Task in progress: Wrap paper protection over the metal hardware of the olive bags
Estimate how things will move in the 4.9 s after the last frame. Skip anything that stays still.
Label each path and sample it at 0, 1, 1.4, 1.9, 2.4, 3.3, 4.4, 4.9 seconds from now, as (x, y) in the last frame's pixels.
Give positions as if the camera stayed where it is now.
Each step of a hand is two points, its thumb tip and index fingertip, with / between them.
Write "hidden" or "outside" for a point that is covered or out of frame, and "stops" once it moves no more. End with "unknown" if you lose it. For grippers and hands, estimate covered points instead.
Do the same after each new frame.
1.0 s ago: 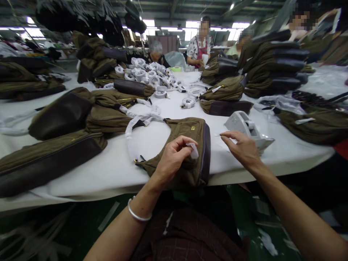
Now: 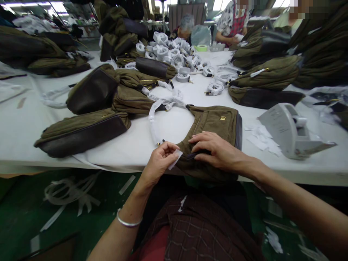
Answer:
small white paper piece: (175, 159) (184, 156) (194, 157) (193, 152) (193, 151) (190, 155) (196, 162) (194, 158)
left hand: (180, 154)/(177, 151) (184, 156)/(186, 145) (194, 159)/(200, 145) (200, 151)/(200, 135) (193, 155)/(196, 153) (197, 158)/(195, 156) (201, 154)/(199, 160) (201, 156)/(195, 161)
right hand: (196, 157)/(193, 154) (195, 156)/(193, 157) (202, 161)/(193, 150) (198, 155)/(198, 154) (199, 157)/(198, 153) (199, 156)/(197, 152) (205, 157)/(205, 162) (202, 158)/(201, 161)

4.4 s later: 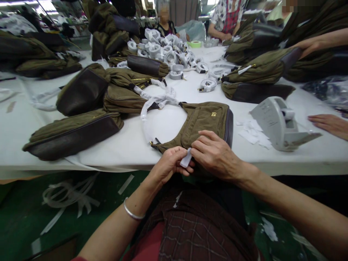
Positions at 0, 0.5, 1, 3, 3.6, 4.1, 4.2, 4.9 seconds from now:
small white paper piece: (186, 159) (183, 155) (180, 159) (183, 149) (185, 152) stops
left hand: (190, 150)/(189, 156) (190, 152)/(185, 157) (188, 149)/(184, 158) (180, 153)/(184, 152) (186, 155)/(184, 156) (186, 155)/(180, 159) stops
right hand: (193, 153)/(195, 158) (190, 154)/(190, 157) (187, 153)/(191, 156) (186, 152)/(191, 151) (187, 154)/(190, 154) (323, 122)/(320, 125) (310, 126)/(306, 133) (307, 152)/(314, 159)

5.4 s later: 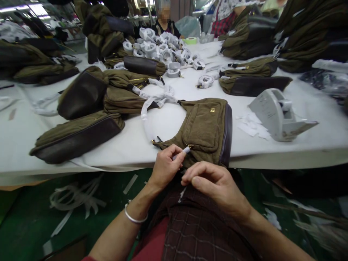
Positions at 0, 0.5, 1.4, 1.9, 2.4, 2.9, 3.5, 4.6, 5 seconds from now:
small white paper piece: (185, 152) (189, 156) (191, 164) (191, 157) (184, 156) (186, 154) (186, 156) (183, 160) (183, 157)
left hand: (185, 153)/(183, 158) (188, 157)/(186, 162) (192, 159)/(189, 166) (191, 161)/(190, 166) (186, 156)/(186, 159) (184, 157)/(188, 160) (186, 152)/(183, 158) (187, 152)/(186, 163) (162, 140)/(166, 142)
right hand: (198, 175)/(194, 178) (191, 156)/(193, 163) (191, 157)/(190, 159) (192, 158)/(190, 161) (189, 159)/(186, 155) (187, 150)/(186, 151) (192, 154)/(182, 156) (190, 152)/(185, 155) (232, 142)/(227, 135)

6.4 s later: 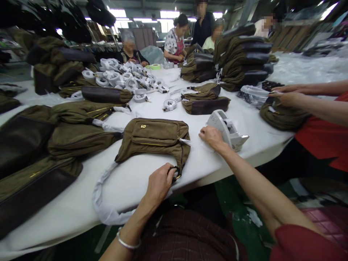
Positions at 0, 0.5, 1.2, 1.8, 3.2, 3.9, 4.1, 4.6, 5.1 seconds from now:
small white paper piece: hidden hidden (213, 137) (189, 156) (165, 178) (170, 180) (173, 177) stops
left hand: (174, 169)/(175, 172) (171, 172)/(175, 170) (165, 169)/(167, 162) (183, 169)/(179, 156) (161, 176)/(161, 178) (169, 179)/(168, 180) (172, 180)/(172, 183) (176, 175)/(176, 177) (170, 179)/(171, 180)
right hand: (201, 134)/(201, 133) (202, 134)/(202, 134) (214, 135)/(213, 136) (195, 152)/(194, 153) (173, 173)/(171, 175) (180, 181)/(168, 163) (182, 184)/(169, 163) (177, 177)/(174, 174) (177, 176)/(174, 175)

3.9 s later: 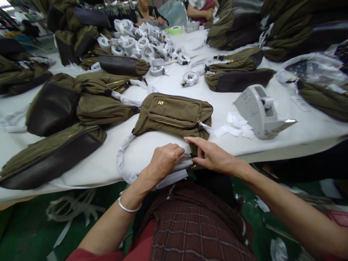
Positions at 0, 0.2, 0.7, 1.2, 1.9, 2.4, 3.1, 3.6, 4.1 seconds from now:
small white paper piece: (185, 157) (189, 154) (188, 154) (187, 153) (187, 150) (183, 156) (185, 151) (189, 159) (209, 153)
left hand: (184, 155)/(183, 156) (187, 157)/(186, 159) (192, 153)/(191, 154) (185, 155)/(186, 157) (188, 152)/(184, 148) (187, 148)/(186, 153) (185, 156)/(186, 153) (189, 156)/(185, 161) (211, 154)/(205, 159)
right hand: (195, 159)/(185, 140) (197, 161)/(186, 140) (193, 155)/(189, 151) (193, 153)/(189, 152) (195, 152)/(192, 152) (189, 154)/(188, 154) (190, 154)/(191, 153) (256, 124)/(251, 121) (285, 115)/(282, 119)

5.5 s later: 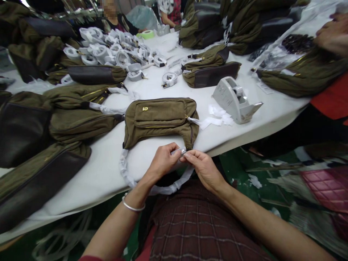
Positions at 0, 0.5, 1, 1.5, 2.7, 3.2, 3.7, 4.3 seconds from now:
small white paper piece: (182, 152) (180, 157) (180, 158) (178, 160) (173, 161) (169, 162) (172, 159) (169, 160)
left hand: (181, 152)/(178, 158) (182, 158)/(177, 165) (181, 160)/(177, 166) (181, 163)/(181, 168) (172, 164)/(173, 166) (171, 160)/(171, 168) (172, 160)/(170, 167) (172, 162)/(169, 171)
right hand: (184, 155)/(182, 158) (185, 156)/(184, 161) (180, 161)/(180, 164) (180, 160)/(180, 166) (176, 159)/(172, 158) (174, 159)/(174, 161) (180, 159)/(175, 156) (173, 159)/(162, 152)

